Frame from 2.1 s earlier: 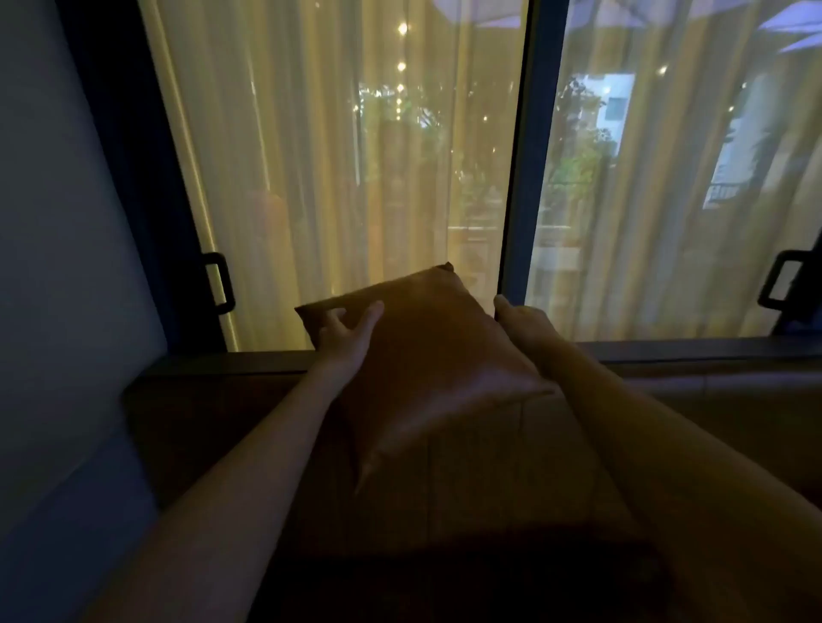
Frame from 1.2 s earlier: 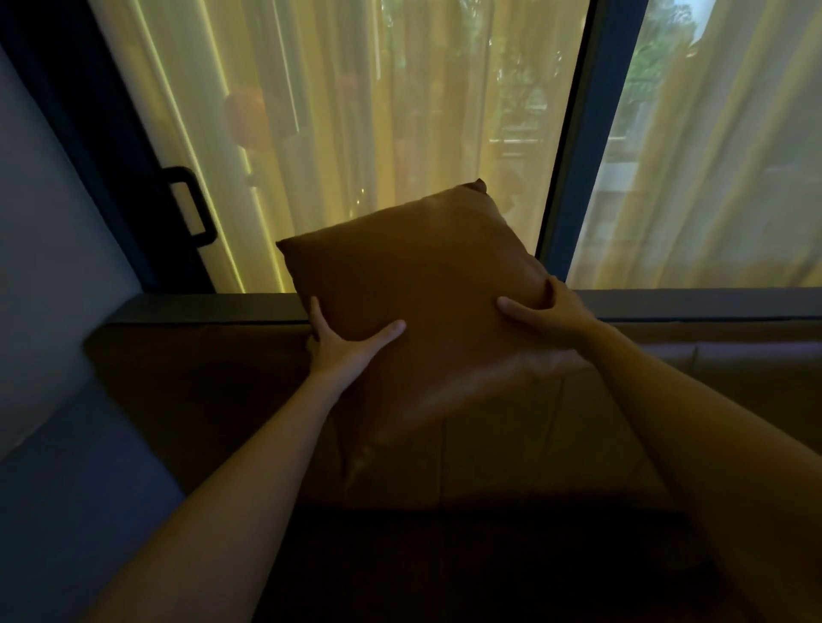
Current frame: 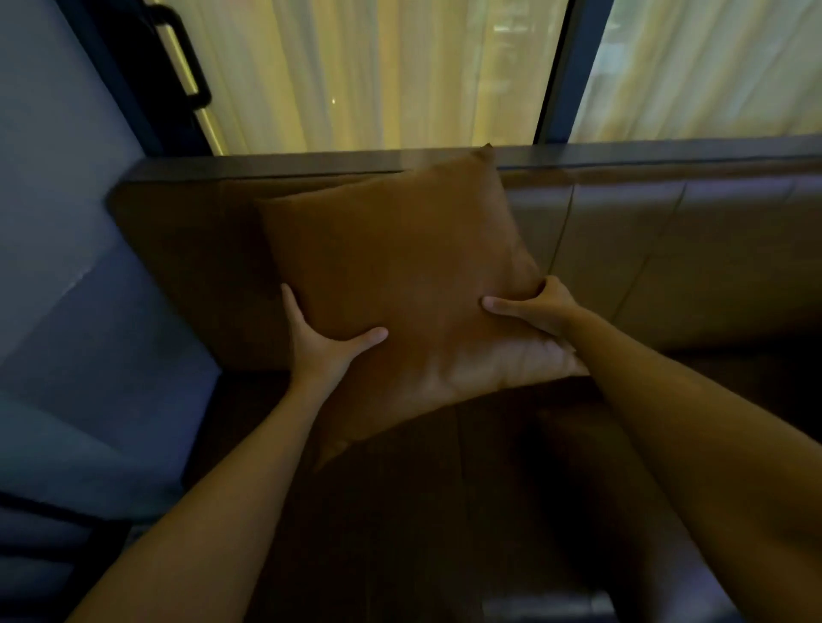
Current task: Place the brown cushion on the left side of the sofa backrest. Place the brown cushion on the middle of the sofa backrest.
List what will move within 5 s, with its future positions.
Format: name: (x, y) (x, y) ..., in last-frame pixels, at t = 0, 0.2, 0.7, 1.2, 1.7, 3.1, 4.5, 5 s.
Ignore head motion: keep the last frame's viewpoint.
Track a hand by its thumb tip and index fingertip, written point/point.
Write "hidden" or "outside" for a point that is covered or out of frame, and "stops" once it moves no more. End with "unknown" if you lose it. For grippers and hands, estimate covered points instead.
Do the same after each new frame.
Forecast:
tan brown leather cushion: (405, 293) (399, 358) (413, 450) (416, 450) (412, 439) stops
dark brown leather cushion: (629, 527) (629, 527) (629, 527) (629, 527) (629, 527) (748, 490) (615, 427) (615, 427)
left hand: (385, 328)/(288, 284) (376, 393)/(291, 344) (391, 472)/(330, 428) (400, 478)/(346, 437) (449, 441)/(409, 416) (657, 475)/(570, 453) (644, 406)/(577, 388) (785, 398)/(706, 368)
right hand: (479, 300)/(529, 285) (463, 367)/(515, 347) (463, 449)/(505, 431) (464, 451)/(509, 430) (494, 409)/(520, 395) (726, 459)/(735, 446) (701, 397)/(709, 385) outside

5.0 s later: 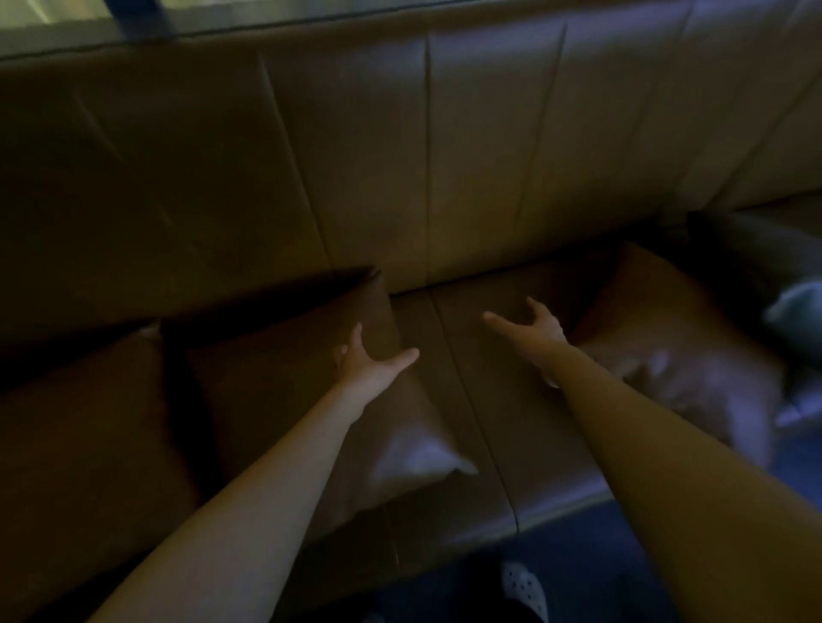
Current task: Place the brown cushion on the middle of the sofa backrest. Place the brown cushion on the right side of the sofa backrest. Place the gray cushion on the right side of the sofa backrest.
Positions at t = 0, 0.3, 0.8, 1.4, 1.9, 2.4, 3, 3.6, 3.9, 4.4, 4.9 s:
tan brown leather cushion: (681, 353) (681, 353) (681, 353) (660, 362) (543, 346) (533, 353) (540, 329) stops
gray cushion: (777, 276) (777, 276) (777, 276) (777, 276) (777, 276) (777, 276) (777, 276) (777, 276) outside outside outside
left hand: (417, 347)/(359, 320) (578, 341)/(512, 314) (676, 351)/(606, 307) (637, 343)/(582, 296) (506, 336)/(463, 289) (490, 346)/(441, 308) (634, 270)/(581, 250) (809, 296)/(719, 278) (763, 306)/(679, 295) (770, 280)/(697, 271) (747, 266)/(668, 265)
right hand: (487, 315)/(530, 298) (615, 319)/(651, 310) (748, 369)/(792, 401) (735, 362)/(753, 389) (594, 359)/(619, 378) (571, 368)/(599, 397) (718, 279)/(735, 294) outside outside outside outside

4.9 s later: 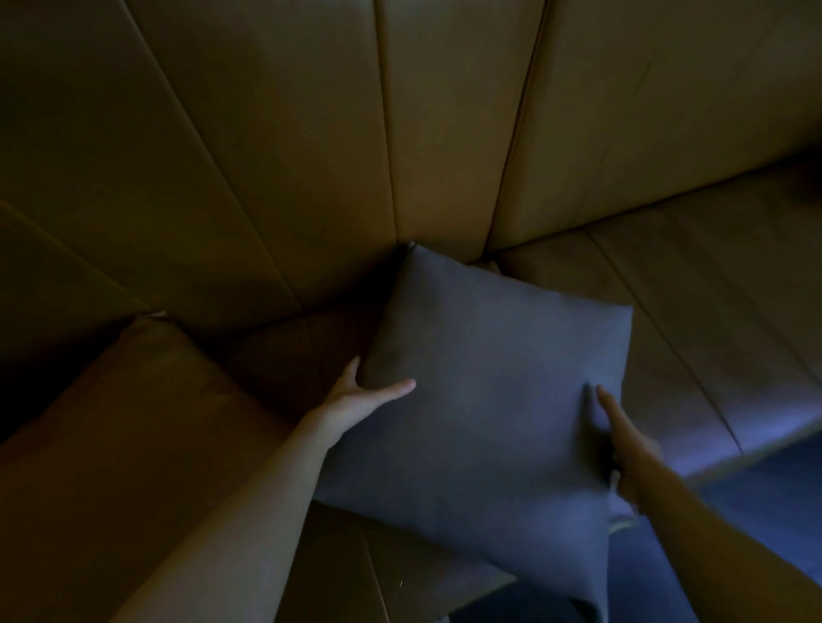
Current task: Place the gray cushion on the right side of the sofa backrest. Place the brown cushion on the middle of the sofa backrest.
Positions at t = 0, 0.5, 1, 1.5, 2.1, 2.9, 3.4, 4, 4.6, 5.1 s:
tan brown leather cushion: (122, 469) (122, 469) (122, 469) (122, 469) (122, 469) (122, 469) (122, 469) (115, 521) (139, 398) (149, 382)
gray cushion: (485, 417) (486, 416) (470, 322) (436, 287) (448, 276) stops
left hand: (415, 377)/(361, 355) (436, 353)/(385, 342) (408, 332)/(337, 302) (386, 326)/(306, 304) (395, 323)/(326, 303) (269, 296)/(229, 295) (52, 504)/outside (6, 548)/outside (37, 435)/outside (53, 411)/outside
right hand: (593, 381)/(601, 418) (579, 357)/(603, 392) (599, 256)/(611, 260) (513, 210)/(525, 210) (528, 217)/(543, 211) (384, 226)/(397, 211) (128, 433)/(203, 388) (153, 457)/(251, 395) (220, 403)/(291, 350) (233, 390)/(296, 344)

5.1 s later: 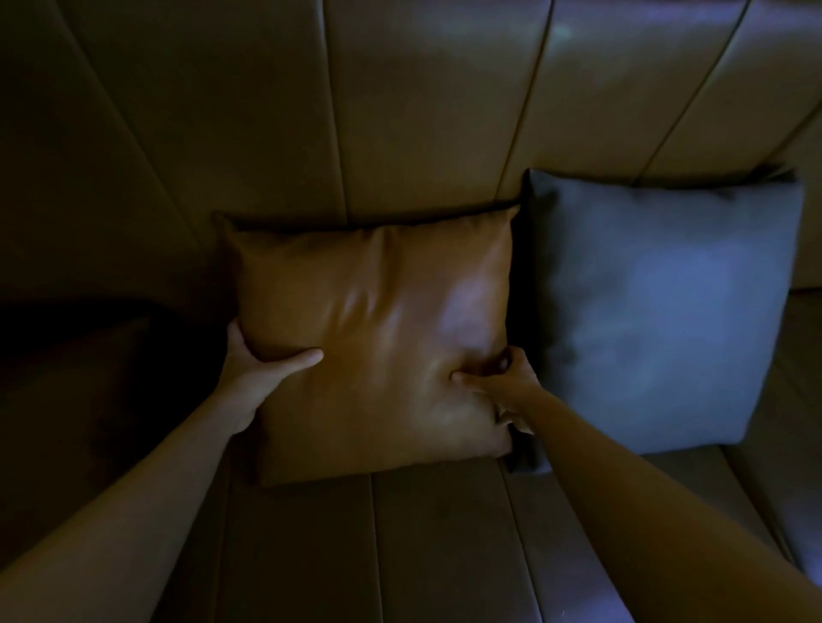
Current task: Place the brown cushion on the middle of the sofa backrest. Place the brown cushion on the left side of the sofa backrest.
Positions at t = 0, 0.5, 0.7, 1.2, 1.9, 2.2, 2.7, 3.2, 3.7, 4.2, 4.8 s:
dark brown leather cushion: (58, 424) (58, 424) (58, 424) (58, 424) (58, 424) (25, 505) (30, 502) (95, 360) (102, 381) (104, 373) (89, 370)
left hand: (326, 352)/(251, 303) (325, 347)/(256, 308) (326, 340)/(248, 302) (208, 384)/(170, 361) outside outside outside outside outside outside outside
right hand: (454, 373)/(496, 344) (453, 373)/(500, 344) (452, 373)/(501, 348) (384, 357)/(411, 358) (10, 502)/(88, 487) outside/(118, 460) (12, 525)/(127, 469) (119, 425)/(200, 362) (145, 425)/(218, 376) (143, 427)/(207, 378) (136, 425)/(209, 376)

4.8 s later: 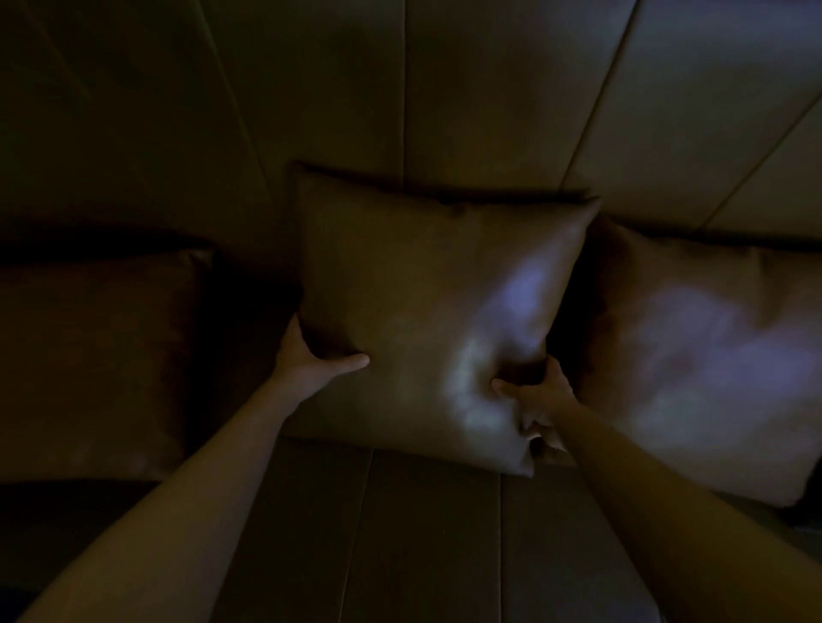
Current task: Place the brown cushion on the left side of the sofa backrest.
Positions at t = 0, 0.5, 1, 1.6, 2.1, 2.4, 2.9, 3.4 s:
tan brown leather cushion: (87, 370) (87, 370) (87, 370) (109, 375) (113, 380) (140, 337) (199, 286) (201, 288)
left hand: (371, 356)/(301, 306) (276, 359)/(233, 333) outside outside outside outside (72, 292)/(37, 241) (80, 292)/(40, 247)
right hand: (489, 383)/(526, 353) (456, 362)/(492, 347) (134, 379)/(195, 361) (82, 336)/(164, 341) (87, 347)/(179, 352) (115, 337)/(201, 335) (192, 319)/(257, 311) (208, 318)/(263, 308)

